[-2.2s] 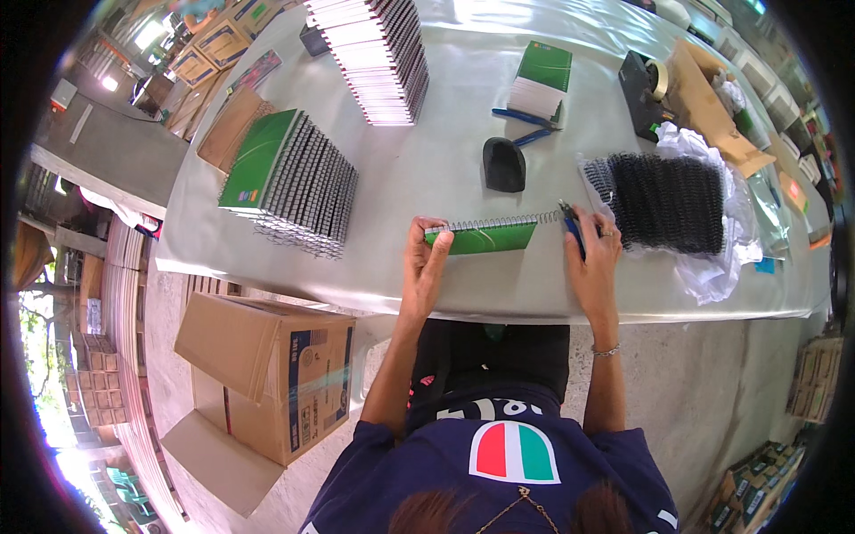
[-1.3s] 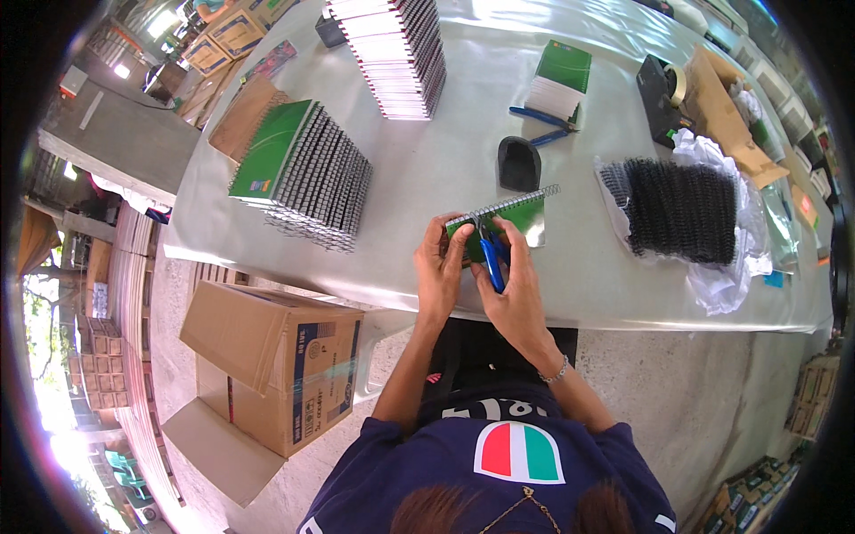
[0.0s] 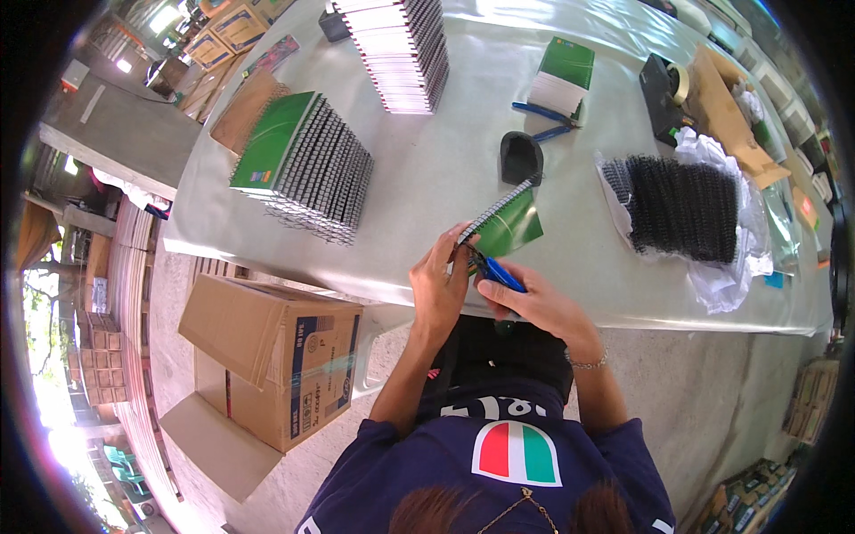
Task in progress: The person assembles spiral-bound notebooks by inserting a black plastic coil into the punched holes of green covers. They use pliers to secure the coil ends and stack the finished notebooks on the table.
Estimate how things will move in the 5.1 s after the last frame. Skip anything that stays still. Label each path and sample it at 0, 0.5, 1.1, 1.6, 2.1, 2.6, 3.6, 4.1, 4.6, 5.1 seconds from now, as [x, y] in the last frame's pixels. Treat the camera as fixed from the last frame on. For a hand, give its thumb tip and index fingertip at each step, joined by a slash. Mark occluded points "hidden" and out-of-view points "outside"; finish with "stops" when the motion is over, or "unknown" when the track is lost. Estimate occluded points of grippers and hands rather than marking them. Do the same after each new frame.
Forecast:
green spiral notebook: [505, 227] [291, 111] [251, 144] [273, 149] stops
green spiral notebook: [568, 61] [568, 61] [568, 61] [568, 61] [568, 61] [568, 61] [563, 67] [564, 161] [497, 226] [494, 229]
blue-handled pliers: [497, 272] [572, 222] [570, 223] [571, 223] [571, 223] [572, 223] [577, 228] stops
left hand: [463, 244]/[461, 223] [222, 117]/[240, 84] [286, 72]/[314, 77] [309, 88]/[331, 101] [323, 86]/[325, 72] [337, 129]/[305, 72] [414, 112]/[374, 12] [533, 158]/[559, 127] [479, 222]/[494, 199] [541, 232]/[500, 199]
right hand: [485, 284]/[486, 287] [563, 231]/[579, 203] [560, 233]/[576, 204] [562, 233]/[578, 206] [562, 233]/[579, 206] [562, 233]/[579, 205] [566, 77]/[574, 84] [594, 159]/[592, 145] [734, 242]/[756, 234] [726, 232]/[741, 230]

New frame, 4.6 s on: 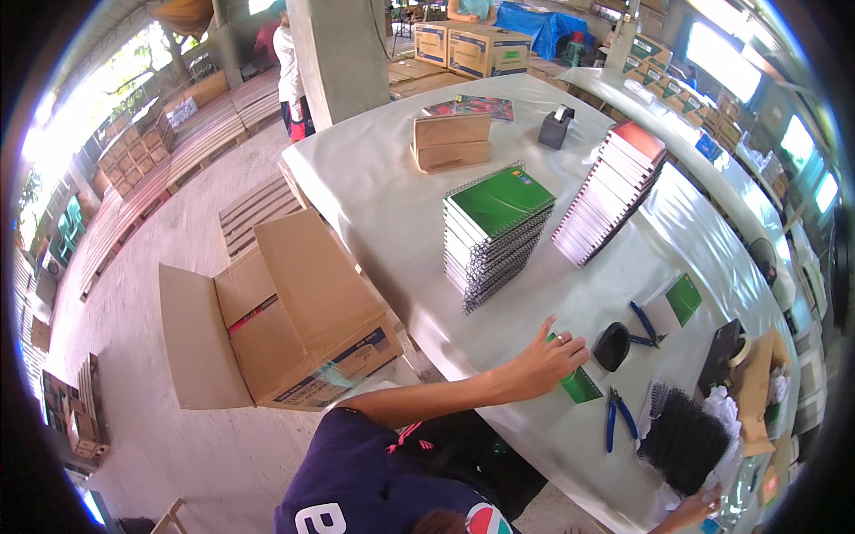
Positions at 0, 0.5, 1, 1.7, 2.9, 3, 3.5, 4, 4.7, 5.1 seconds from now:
green spiral notebook: [576, 379] [573, 380] [574, 376] [564, 368] [563, 368] [565, 369] [566, 363] [568, 364] [567, 365] [539, 346]
black rubber pad: [611, 346] [611, 346] [611, 346] [611, 346] [611, 346] [611, 346] [611, 346] [611, 346] [611, 346] [587, 330]
black plastic coil: hidden hidden hidden hidden [612, 392] [612, 394] [607, 396] [610, 397] [580, 391] [547, 408]
left hand: [557, 366]/[579, 359] [593, 401]/[583, 361] [605, 397]/[591, 362] [600, 395]/[591, 366] [601, 401]/[601, 387] [601, 401]/[601, 387] [595, 403]/[601, 386] [589, 395]/[605, 375] [559, 385]/[564, 341] [535, 352]/[540, 312]
right hand: [700, 483]/[720, 485] [700, 472]/[711, 476] [699, 474]/[707, 475] [711, 473]/[713, 475] [614, 398]/[614, 393] [613, 399]/[615, 393] [612, 399]/[609, 401] [604, 398]/[612, 393] [578, 399]/[581, 391] [566, 352]/[584, 329]

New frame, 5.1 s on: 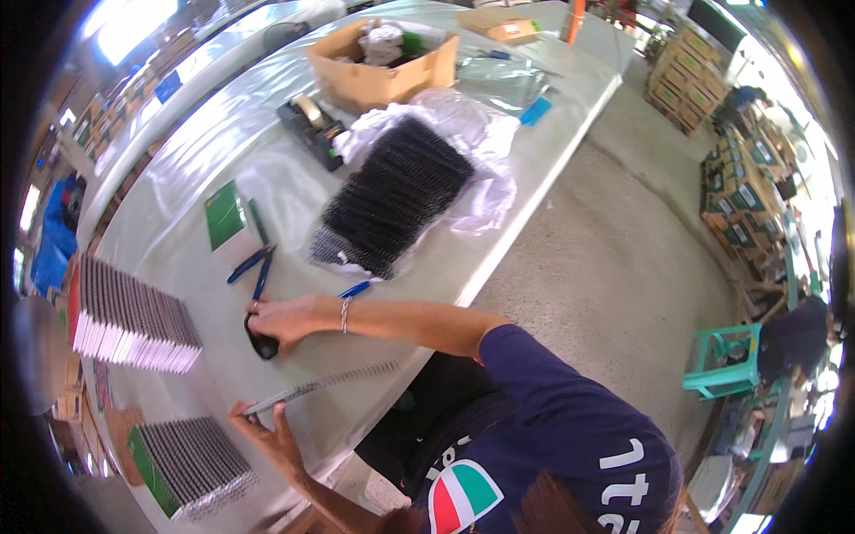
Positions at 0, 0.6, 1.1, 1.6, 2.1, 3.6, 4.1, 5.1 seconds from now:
green spiral notebook: [278, 400] [276, 419] [278, 414] [300, 408] [302, 392] [299, 384] [303, 384] [311, 363]
blue-handled pliers: [354, 290] [354, 290] [354, 290] [354, 290] [354, 290] [354, 290] [354, 290] [332, 272]
black rubber pad: [262, 336] [297, 378] [307, 367] [299, 324] [297, 364] [288, 382] [263, 369] [274, 346]
black plastic coil: [345, 378] [337, 407] [343, 399] [367, 363] [346, 370] [344, 369] [317, 377] [303, 354]
left hand: [284, 405]/[245, 403] [291, 410]/[249, 411] [292, 411]/[249, 407] [311, 403]/[259, 403] [317, 391]/[266, 396] [320, 390]/[252, 378] [318, 389]/[247, 382] [284, 395]/[283, 388]
right hand: [285, 360]/[262, 338] [317, 416]/[299, 393] [329, 399]/[302, 355] [326, 355]/[292, 313] [315, 372]/[316, 366] [296, 383]/[293, 364] [278, 379]/[287, 366] [336, 295]/[327, 254]

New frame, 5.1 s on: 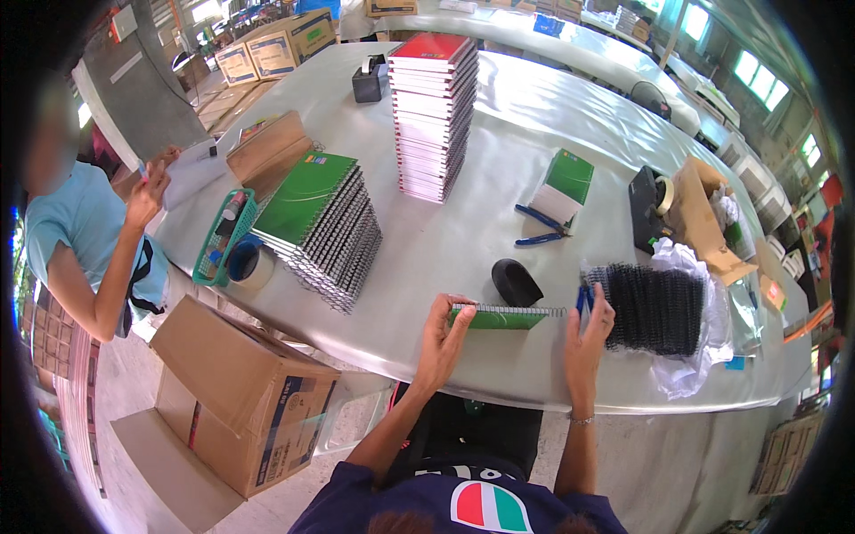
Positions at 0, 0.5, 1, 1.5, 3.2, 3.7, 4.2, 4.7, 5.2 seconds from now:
green spiral notebook: [500, 318] [503, 319] [505, 318] [495, 310] [303, 189] stops
green spiral notebook: [570, 175] [570, 175] [570, 175] [570, 175] [570, 175] [570, 175] [570, 175] [590, 177] [531, 337]
blue-handled pliers: [585, 299] [484, 344] [468, 345] [505, 367] [553, 323] stops
black plastic coil: [513, 310] [511, 311] [511, 310] [500, 298] [284, 170] [284, 170] hidden hidden hidden
left hand: [471, 310]/[470, 305] [470, 317]/[477, 304] [459, 321]/[477, 304] [455, 317]/[462, 298] [248, 204]/[252, 194] [232, 201]/[268, 184] [226, 208]/[255, 184] [276, 305]/[264, 265] [489, 334]/[508, 320]
right hand: [571, 312]/[597, 288] [474, 367]/[498, 324] [461, 369]/[480, 329] [504, 369]/[498, 342] [549, 336]/[561, 309] [548, 336]/[561, 308] [580, 225]/[590, 214] [591, 194]/[596, 194] [562, 343]/[564, 323]

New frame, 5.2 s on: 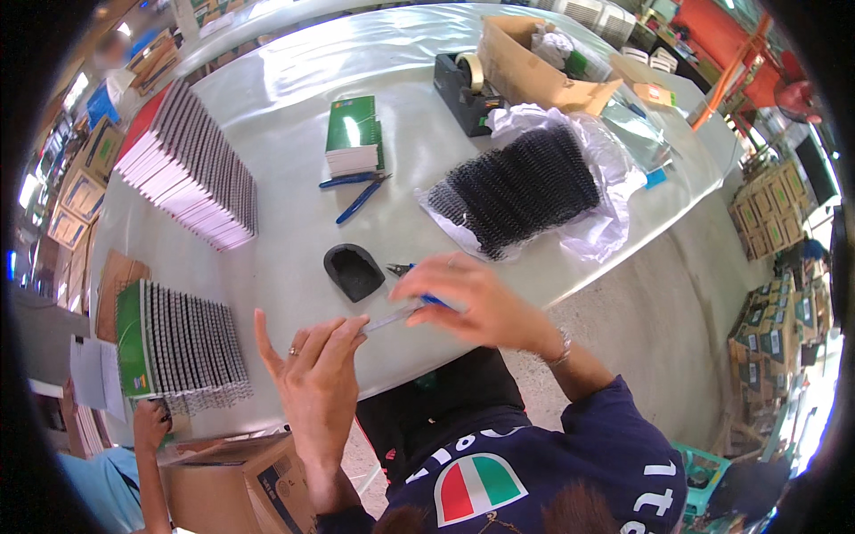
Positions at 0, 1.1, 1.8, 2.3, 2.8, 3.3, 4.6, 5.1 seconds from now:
green spiral notebook: [387, 320] [339, 357] [335, 361] [342, 358] [340, 351] [339, 348] [327, 343] [323, 342]
black rubber pad: [354, 271] [354, 271] [354, 271] [354, 271] [354, 271] [354, 271] [352, 270] [356, 336]
black plastic coil: hidden hidden hidden [582, 181] [410, 302] [393, 325] [405, 340] [415, 335]
left hand: [350, 342]/[354, 321] [366, 349]/[336, 355] [363, 352]/[335, 355] [374, 345]/[353, 344] [380, 338]/[357, 339] [383, 335]/[356, 332] [355, 344]/[294, 329] [361, 346]/[297, 328]
right hand: [428, 300]/[413, 284] [558, 195]/[563, 180] [558, 194]/[561, 184] [584, 176]/[583, 168] [407, 305]/[401, 294] [395, 330]/[387, 320] [384, 294]/[351, 268] [416, 343]/[402, 321]

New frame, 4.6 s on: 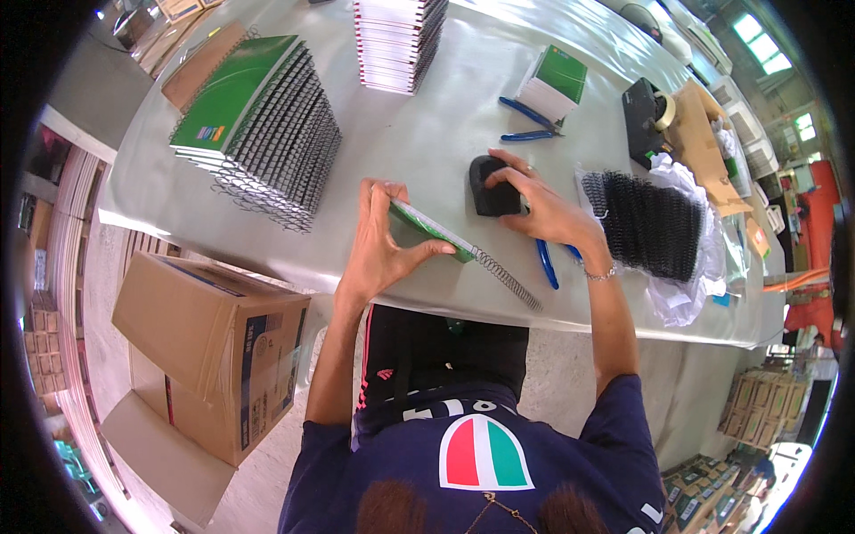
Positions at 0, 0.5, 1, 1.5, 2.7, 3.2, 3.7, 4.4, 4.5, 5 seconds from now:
green spiral notebook: [430, 232] [425, 229] [433, 233] [433, 250] [431, 258] [402, 243] [395, 222] [425, 247] [429, 242] [406, 220]
black rubber pad: [493, 186] [488, 243] [485, 245] [500, 257] [510, 226] [481, 293] [475, 253] [459, 206] [474, 191] hidden
black plastic coil: [505, 276] [515, 279] [516, 283] [512, 297] [496, 300] [485, 312] [499, 301] [455, 270] [451, 257] [497, 253]
left hand: [452, 251]/[405, 198] [453, 256]/[406, 199] [452, 256]/[408, 199] [453, 271]/[408, 215] [443, 270]/[406, 221] [430, 255]/[406, 219] [440, 262]/[401, 194] [445, 270]/[397, 180] [446, 264]/[400, 180] [403, 219]/[406, 192]
right hand: [500, 226]/[487, 184] [536, 284]/[523, 259] [511, 268]/[507, 263] [517, 276]/[483, 234] [493, 276]/[479, 216] [482, 316]/[451, 242] [470, 299]/[440, 227] [438, 231]/[446, 186] [453, 221]/[454, 176] [452, 287]/[427, 235]

